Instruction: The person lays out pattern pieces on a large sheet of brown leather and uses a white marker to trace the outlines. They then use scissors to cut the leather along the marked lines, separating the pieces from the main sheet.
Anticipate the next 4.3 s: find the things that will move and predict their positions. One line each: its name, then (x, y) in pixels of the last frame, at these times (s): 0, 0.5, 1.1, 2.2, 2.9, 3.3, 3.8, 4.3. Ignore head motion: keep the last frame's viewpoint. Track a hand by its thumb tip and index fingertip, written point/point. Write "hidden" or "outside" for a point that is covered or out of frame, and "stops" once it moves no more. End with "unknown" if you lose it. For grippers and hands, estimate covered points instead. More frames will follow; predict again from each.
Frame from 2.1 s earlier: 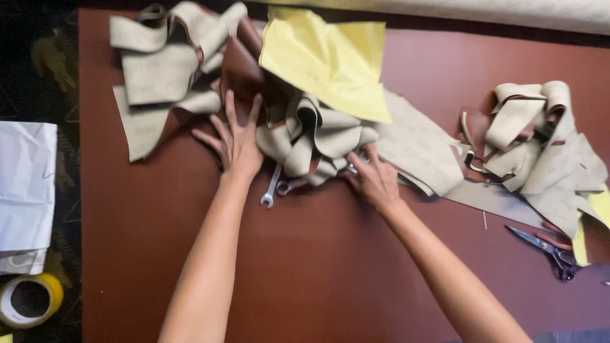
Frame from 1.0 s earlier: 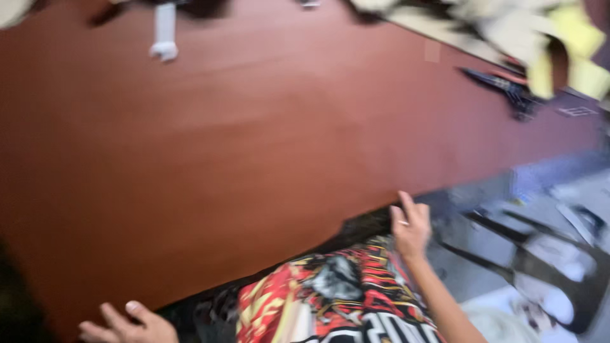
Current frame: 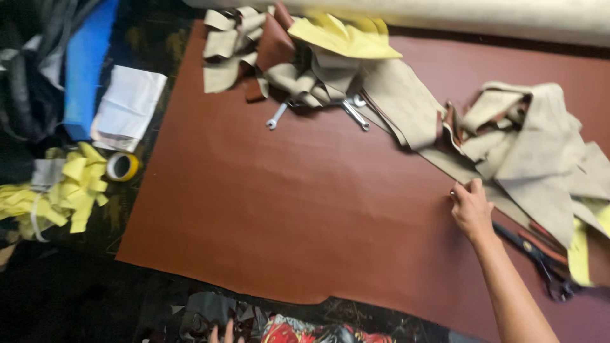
white marker: (453, 193) (430, 216) (430, 216) (387, 215) (389, 196) (381, 196) stops
short pointed beige pattern piece: (534, 152) (534, 152) (534, 152) (534, 152) (534, 152) (523, 89) (362, 189) (346, 267)
folded stack of beige leather panels: (405, 105) (405, 105) (405, 105) (366, 37) stops
left hand: (241, 319)/(231, 305) (194, 290)/(191, 284) (213, 173)/(215, 156) (386, 74)/(397, 48) (342, 162)/(340, 143) (325, 192)/(322, 174) (318, 185)/(318, 179) (301, 262)/(302, 249)
right hand: (455, 199)/(454, 194) (317, 237)/(310, 223) (325, 249)/(338, 236) (377, 224)/(384, 222) (379, 202)/(387, 198) (431, 144)/(427, 146) (341, 239)/(342, 234) (342, 259)/(328, 248)

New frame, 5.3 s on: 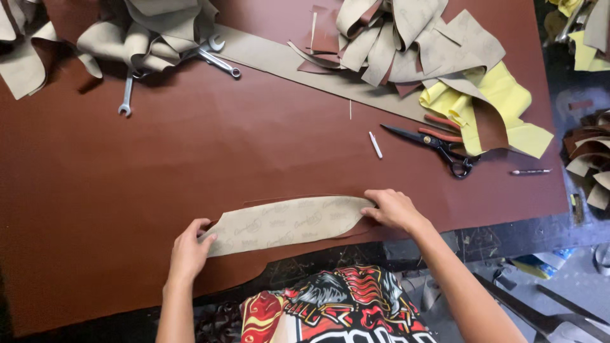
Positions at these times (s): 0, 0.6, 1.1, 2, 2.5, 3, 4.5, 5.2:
short pointed beige pattern piece: (286, 224) (306, 221) (291, 205) (279, 213) stops
long curved beige pattern piece: (415, 14) (415, 14) (415, 14) (415, 14) (415, 14) (469, 10) (241, 268) (206, 194)
left hand: (215, 235)/(206, 223) (233, 224)/(225, 210) (206, 210)/(204, 206) (213, 213)/(202, 202) (315, 171)/(302, 149) (314, 172)/(300, 151) (189, 280)/(200, 262) (114, 203)/(117, 192)
right hand: (365, 212)/(369, 200) (388, 208)/(388, 195) (380, 196)/(378, 195) (409, 179)/(409, 177) (409, 76)/(445, 35) outside (314, 265)/(292, 235) (303, 200)/(302, 189)

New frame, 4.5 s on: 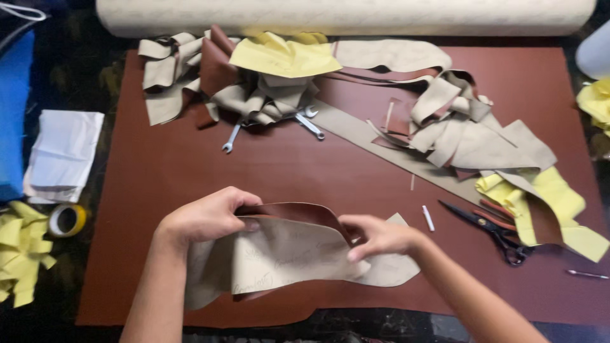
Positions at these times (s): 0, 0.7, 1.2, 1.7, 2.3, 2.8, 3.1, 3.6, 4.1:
long curved beige pattern piece: (286, 250) (246, 186) (247, 173) (247, 169) (254, 170) stops
left hand: (259, 231)/(266, 224) (188, 191)/(190, 185) (176, 190)/(175, 183) (163, 200)/(157, 197) (164, 200)/(158, 198) (161, 196)/(153, 191) (158, 196)/(153, 191) (163, 203)/(158, 202) (161, 201)/(160, 204)
right hand: (348, 258)/(330, 235) (340, 216)/(338, 210) (371, 195)/(378, 195) (380, 184)/(386, 184) (389, 186)/(395, 179) (390, 191)/(392, 189) (385, 189)/(390, 190) (393, 190)/(396, 190) (397, 190)/(398, 190)

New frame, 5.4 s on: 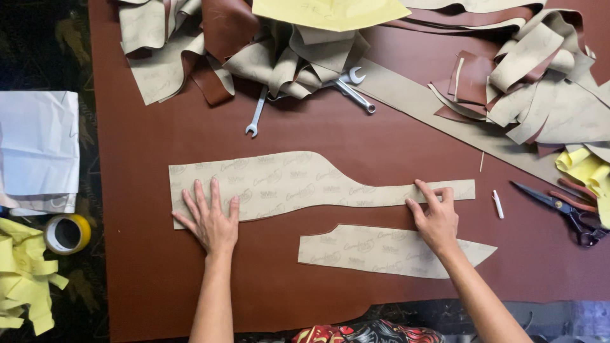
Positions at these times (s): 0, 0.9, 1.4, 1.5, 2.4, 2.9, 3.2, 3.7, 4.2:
short pointed beige pattern piece: (391, 252) (406, 240) (435, 258) (424, 251) stops
long curved beige pattern piece: (305, 180) (334, 192) stops
long beige and brown leather piece with narrow tail: (572, 114) (572, 114) (572, 114) (572, 114) (572, 130) outside outside outside (400, 270)
left hand: (237, 198)/(214, 179) (338, 247)/(330, 223) (393, 252)/(389, 226) (415, 255)/(414, 229) (420, 278)/(420, 252) outside outside outside (295, 293)/(293, 282)
right hand: (408, 202)/(417, 182) (434, 279)/(447, 258) (489, 275)/(497, 262) (493, 272)/(498, 260) outside unknown

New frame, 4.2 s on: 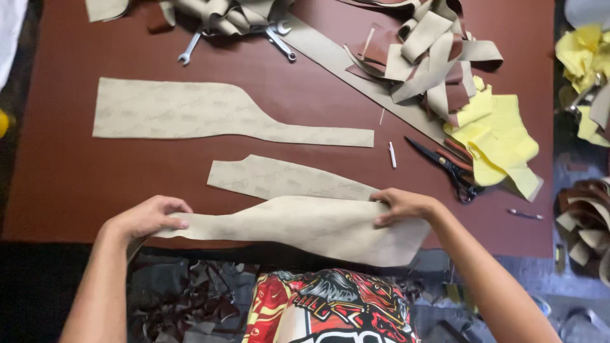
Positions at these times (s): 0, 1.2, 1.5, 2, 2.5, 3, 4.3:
long beige and brown leather piece with narrow tail: (305, 227) (273, 217) (269, 226) (281, 224) (287, 216) (289, 222) (275, 229)
left hand: (185, 224)/(189, 218) (337, 233)/(332, 229) (249, 238)/(254, 229) (279, 237)/(280, 227) (257, 230)/(249, 221) (298, 223)/(302, 214) (241, 239)/(248, 213)
right hand: (376, 223)/(370, 208) (374, 225)/(372, 218) (375, 227)/(372, 220) (378, 226)/(374, 219) (377, 220)/(377, 215) (351, 242)/(362, 238) (321, 276)/(323, 269)

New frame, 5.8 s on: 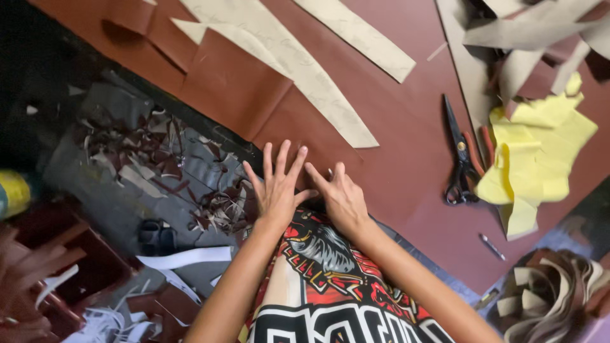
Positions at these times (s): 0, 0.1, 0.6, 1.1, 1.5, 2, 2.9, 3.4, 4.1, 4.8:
white marker: (330, 172) (329, 172) (325, 171) (326, 184) (328, 195) (324, 190) hidden hidden hidden hidden
long beige and brown leather piece with narrow tail: (238, 86) (238, 86) (238, 86) (238, 86) (235, 91) (229, 76) (229, 76) (229, 76) (229, 76) (224, 74)
left hand: (312, 195)/(304, 147) (311, 196)/(303, 147) (314, 196)/(304, 149) (312, 196)/(304, 147) (313, 200)/(315, 156) (314, 203)/(316, 158) (282, 168)/(280, 129) (286, 175)/(283, 135) (291, 182)/(286, 140) (271, 158)/(262, 119)
right hand: (328, 192)/(311, 166) (328, 198)/(312, 171) (327, 192)/(312, 168) (342, 203)/(327, 184) (328, 191)/(327, 183) (336, 192)/(331, 187) (297, 179)/(280, 150) (301, 181)/(282, 153) (307, 189)/(285, 160) (336, 152)/(331, 145)

